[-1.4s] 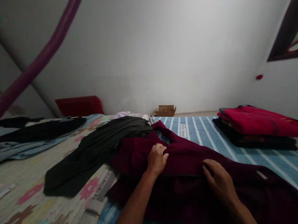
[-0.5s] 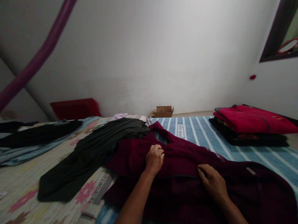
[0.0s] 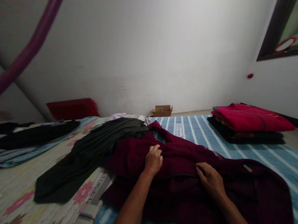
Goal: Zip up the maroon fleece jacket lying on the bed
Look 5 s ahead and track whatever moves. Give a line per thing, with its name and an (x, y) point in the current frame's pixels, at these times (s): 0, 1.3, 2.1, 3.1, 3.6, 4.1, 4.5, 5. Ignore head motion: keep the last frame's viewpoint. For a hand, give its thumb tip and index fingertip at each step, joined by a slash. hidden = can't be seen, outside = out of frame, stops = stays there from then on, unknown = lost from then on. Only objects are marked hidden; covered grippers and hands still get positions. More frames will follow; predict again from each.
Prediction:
left hand: (160, 156)/(163, 154) (135, 188)/(137, 194) outside (202, 219)/outside outside outside (194, 211)/(196, 217) (195, 213)/(199, 218)

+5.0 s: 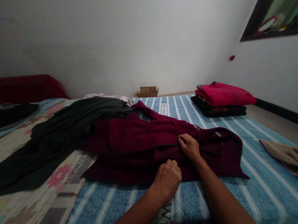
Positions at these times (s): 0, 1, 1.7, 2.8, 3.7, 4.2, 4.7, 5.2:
maroon fleece jacket: (168, 146) (171, 150) (171, 150) (174, 150) (165, 148) (167, 154) (166, 155) (164, 153)
right hand: (180, 139)/(178, 139) (180, 140)/(178, 140) (180, 142)/(179, 141) (154, 174)/(155, 175) (157, 150)/(155, 151) (210, 147)/(204, 142) unknown

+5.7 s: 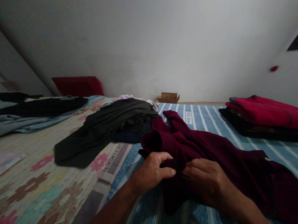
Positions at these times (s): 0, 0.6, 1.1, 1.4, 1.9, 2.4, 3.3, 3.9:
maroon fleece jacket: (210, 159) (212, 160) (216, 162) (220, 163) (217, 165) (213, 164) (216, 166) (217, 164)
left hand: (176, 174)/(177, 170) (183, 182)/(185, 161) (184, 190)/(189, 171) (186, 175)/(185, 163) (162, 176)/(165, 170) (152, 175)/(155, 176) (172, 171)/(169, 171) (175, 167)/(174, 168)
right hand: (189, 177)/(185, 182) (192, 176)/(191, 185) (188, 170)/(187, 177) (188, 162)/(185, 166) (166, 153)/(157, 153) (164, 159)/(154, 159) (183, 173)/(177, 173) (190, 173)/(179, 173)

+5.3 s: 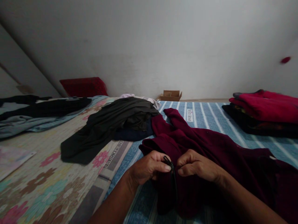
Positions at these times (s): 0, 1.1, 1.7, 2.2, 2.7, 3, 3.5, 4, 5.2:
maroon fleece jacket: (213, 162) (214, 161) (214, 162) (215, 162) (215, 164) (216, 163) (210, 161) (208, 149) (186, 160)
left hand: (171, 171)/(170, 170) (171, 170)/(173, 165) (173, 173)/(176, 172) (173, 171)/(177, 172) (173, 169)/(177, 165) (176, 168)/(175, 167) (150, 133)/(148, 133) (134, 88)/(129, 87) (172, 122)/(169, 123)
right hand: (179, 175)/(192, 174) (179, 171)/(184, 177) (179, 169)/(183, 176) (178, 165)/(181, 172) (176, 164)/(178, 169) (173, 159)/(175, 164) (196, 174)/(190, 145) (208, 164)/(203, 166) (193, 150)/(191, 148)

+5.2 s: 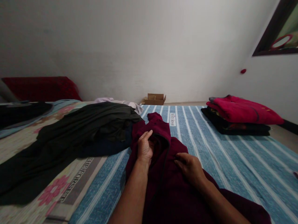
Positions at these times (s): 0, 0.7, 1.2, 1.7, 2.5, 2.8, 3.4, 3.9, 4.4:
maroon fleece jacket: (170, 174) (172, 177) (175, 176) (175, 172) (178, 162) (178, 172) (173, 179) (168, 179) (169, 181)
left hand: (154, 131)/(150, 133) (155, 131)/(152, 133) (159, 132)/(154, 132) (186, 151)/(183, 152) (206, 206)/(209, 208) (202, 192)/(202, 186) (195, 189)/(204, 189) (195, 192)/(202, 199) (193, 198)/(200, 202)
right hand: (177, 161)/(175, 158) (183, 159)/(184, 164) unknown

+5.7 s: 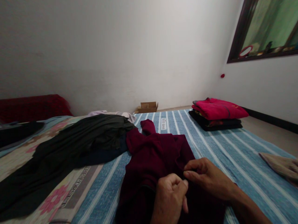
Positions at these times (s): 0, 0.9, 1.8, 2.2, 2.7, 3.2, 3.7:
left hand: (186, 181)/(185, 193) (184, 180)/(183, 194) (182, 179)/(184, 193) (179, 181)/(180, 195) (184, 183)/(187, 198) (182, 167)/(184, 182) (182, 175)/(186, 189)
right hand: (184, 175)/(189, 183) (182, 169)/(185, 179) (184, 173)/(187, 182) (182, 172)/(185, 183) (183, 177)/(195, 186) (182, 159)/(190, 172) (182, 172)/(191, 178)

